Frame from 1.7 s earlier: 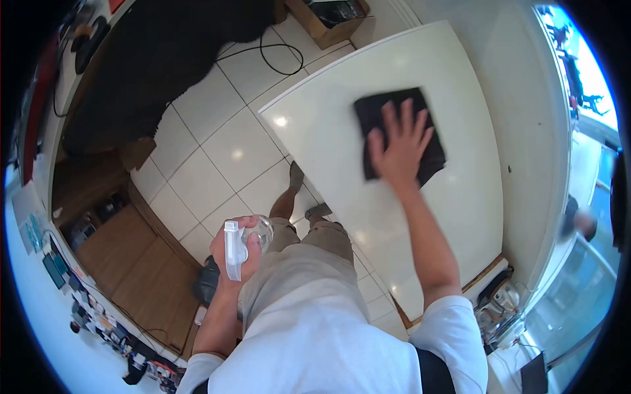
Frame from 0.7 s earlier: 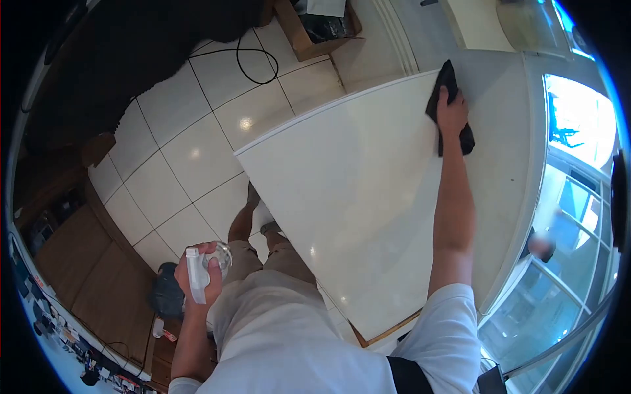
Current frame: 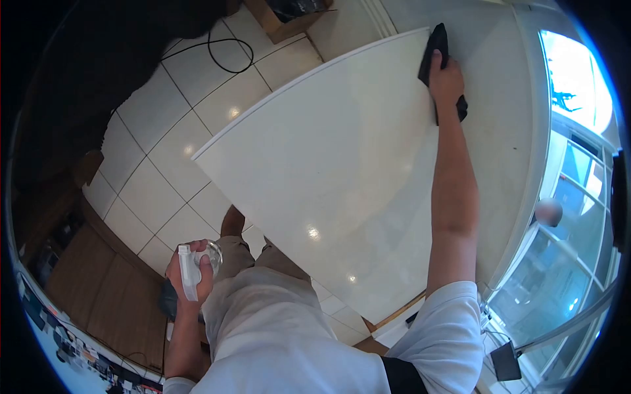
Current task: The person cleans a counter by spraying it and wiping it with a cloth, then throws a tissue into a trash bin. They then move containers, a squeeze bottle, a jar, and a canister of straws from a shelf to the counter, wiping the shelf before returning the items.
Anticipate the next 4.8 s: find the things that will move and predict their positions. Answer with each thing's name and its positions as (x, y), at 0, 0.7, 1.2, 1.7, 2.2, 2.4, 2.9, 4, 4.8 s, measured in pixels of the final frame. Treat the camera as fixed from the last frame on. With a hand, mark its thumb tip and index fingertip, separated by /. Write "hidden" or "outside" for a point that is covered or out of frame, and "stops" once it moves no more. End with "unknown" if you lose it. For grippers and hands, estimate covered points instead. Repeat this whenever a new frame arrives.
black cleaning cloth: (440, 71) (435, 69) (211, 148) (206, 138) (238, 185) (211, 144) (371, 145) (375, 316) (430, 281)
clear spray bottle: (199, 264) (202, 269) (193, 291) (184, 316) (198, 314) (191, 313) (199, 282) (369, 320) (219, 225)
left hand: (204, 257)/(197, 245) (207, 261)/(202, 250) (199, 283)/(194, 273) (186, 308)/(178, 305) (200, 308)/(193, 305) (194, 306)/(187, 300) (204, 273)/(200, 264) (375, 314)/(386, 306) (224, 199)/(211, 184)
right hand: (436, 51)/(443, 63) (432, 47)/(440, 54) (176, 175)/(174, 142) (194, 161)/(167, 134) (232, 197)/(195, 178) (194, 161)/(172, 134) (332, 132)/(367, 111) (372, 306)/(383, 313) (440, 269)/(440, 280)

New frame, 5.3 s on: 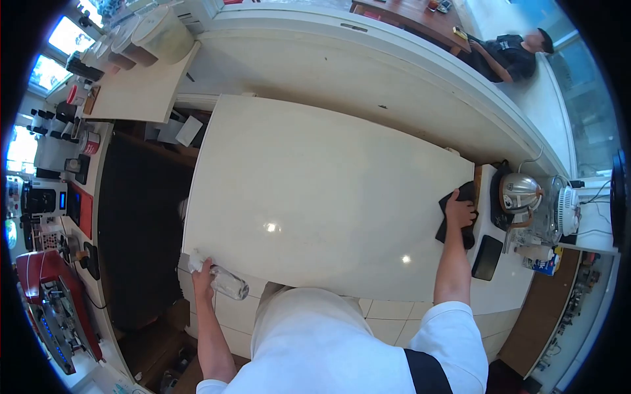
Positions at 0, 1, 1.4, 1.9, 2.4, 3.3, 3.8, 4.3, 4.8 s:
black cleaning cloth: (457, 215) (455, 196) (459, 165) (412, 171) (292, 135) (400, 279) (422, 285) (401, 245) (267, 249)
clear spray bottle: (221, 279) (242, 288) (264, 309) (263, 297) (199, 302) (221, 208) (230, 197) (191, 242) (196, 212)
left hand: (209, 260)/(205, 257) (235, 274)/(223, 261) (261, 297)/(248, 284) (263, 287)/(254, 271) (194, 294)/(187, 281) (215, 205)/(203, 188) (235, 193)/(212, 175) (186, 245)/(170, 225) (194, 214)/(182, 200)
right hand: (456, 190)/(471, 205) (446, 183)/(467, 180) (456, 149)/(463, 156) (396, 167)/(408, 149) (255, 144)/(259, 120) (384, 278)/(398, 267) (420, 283)/(435, 278) (384, 242)/(401, 231) (236, 273)/(236, 249)

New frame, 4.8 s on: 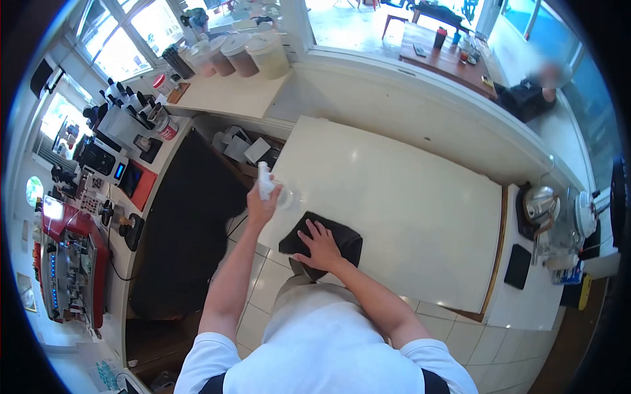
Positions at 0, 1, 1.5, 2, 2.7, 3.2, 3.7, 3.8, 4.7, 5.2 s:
black cleaning cloth: (325, 244) (311, 239) stops
orange-rimmed tub of pale powder: (268, 56) (268, 49) (307, 73) (423, 240) (486, 253) stops
white-lidded tub of dark powder: (241, 57) (241, 57) (241, 57) (241, 57) (241, 57) (241, 57) (240, 53) (241, 52) (422, 224) (458, 204)
left hand: (280, 186)/(270, 175) (210, 199)/(202, 186) (240, 176)/(221, 131) (409, 271)/(432, 215) (304, 247)/(315, 222) (198, 180)/(215, 167) (164, 199)/(177, 197) (164, 196)/(177, 194) (416, 261)/(436, 165) (368, 276)/(393, 220)
right hand: (299, 251)/(303, 231) (253, 65)/(286, 42) (287, 95)/(325, 70) (385, 260)/(435, 241) (466, 245)/(481, 275) (284, 106)/(306, 78) (229, 66)/(259, 45) (230, 66)/(260, 47) (381, 248)/(435, 233) (443, 201)/(472, 212)

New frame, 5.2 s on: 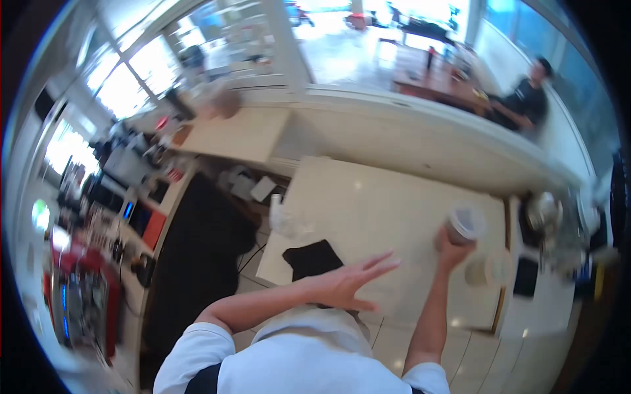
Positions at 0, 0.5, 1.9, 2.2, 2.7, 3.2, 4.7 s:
white-lidded tub of dark powder: (460, 229) (479, 221) hidden hidden hidden hidden (479, 220)
clear-lidded tub of brown powder: (226, 100) (226, 100) (234, 103) (255, 107) (343, 114) (449, 260) (456, 273)
green-rimmed tub of pink powder: (204, 101) (204, 101) (208, 98) (208, 98) (202, 95) (297, 126) (441, 231)
left hand: (375, 311)/(395, 259) (218, 222)/(228, 214) (216, 106)/(199, 103) (216, 105)/(199, 103) (211, 111)/(190, 100) (315, 168)/(282, 118) (414, 259)/(396, 232)
right hand: (445, 228)/(474, 234) (458, 213)/(479, 227) (226, 117)/(240, 93) (243, 124)/(265, 102) (324, 131)/(360, 108) (415, 279)/(464, 264) (422, 301)/(446, 293)

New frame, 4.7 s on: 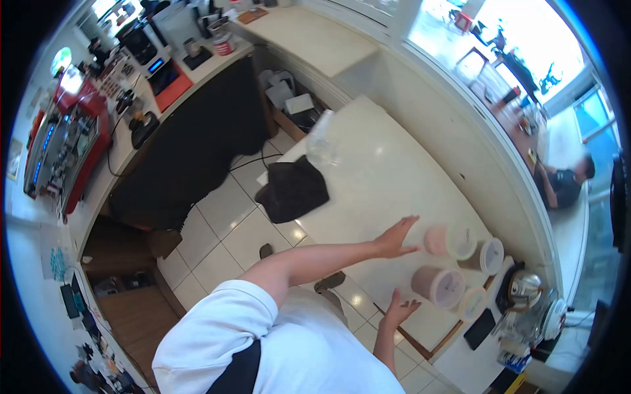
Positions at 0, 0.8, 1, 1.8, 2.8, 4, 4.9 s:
white squeeze bottle: outside outside outside outside outside (253, 103) (397, 280)
canister of black straws: outside outside outside outside outside (291, 12) (439, 190)
left hand: (417, 249)/(417, 214) (222, 139)/(226, 131) (220, 115)/(224, 110) (242, 30)/(246, 28) outside (264, 12)/outside (432, 212)/(441, 175)
right hand: (397, 291)/(419, 297) (225, 132)/(237, 118) (231, 100)/(242, 89) (247, 58)/(259, 52) outside (229, 95)/(272, 105) (386, 268)/(403, 286)

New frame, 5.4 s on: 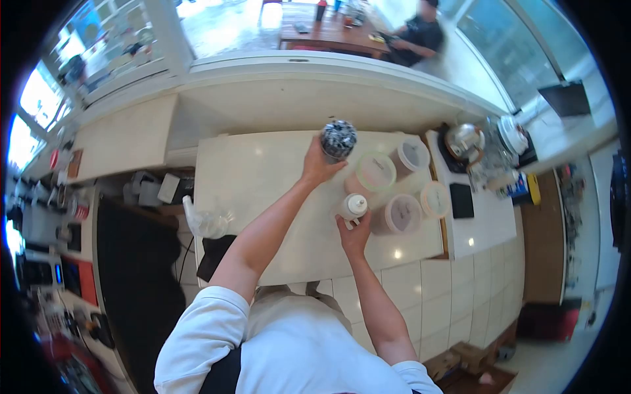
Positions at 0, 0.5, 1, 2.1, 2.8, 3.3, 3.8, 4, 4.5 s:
wooden tray with metal scoop: (75, 164) (75, 164) (75, 164) (71, 167) (89, 154) (130, 137) (281, 224) (279, 228) (289, 222)
white jar with red lid: (58, 160) (58, 160) (58, 160) (58, 160) (57, 158) (50, 144) (211, 157) (236, 172) (191, 179)
left hand: (346, 165)/(325, 134) (302, 238)/(298, 224) (146, 313)/(145, 302) (51, 211)/(51, 209) (60, 156)/(51, 155) (52, 148)/(43, 133) (214, 176)/(215, 145) (235, 186)/(239, 161) (185, 178)/(188, 163)
right hand: (337, 217)/(359, 205) (323, 261)/(332, 245) (160, 300)/(158, 289) (73, 180)/(68, 150) (84, 174)/(84, 138) (117, 176)/(120, 110) (263, 240)/(295, 214) (262, 242)/(290, 220) (277, 229)/(305, 214)

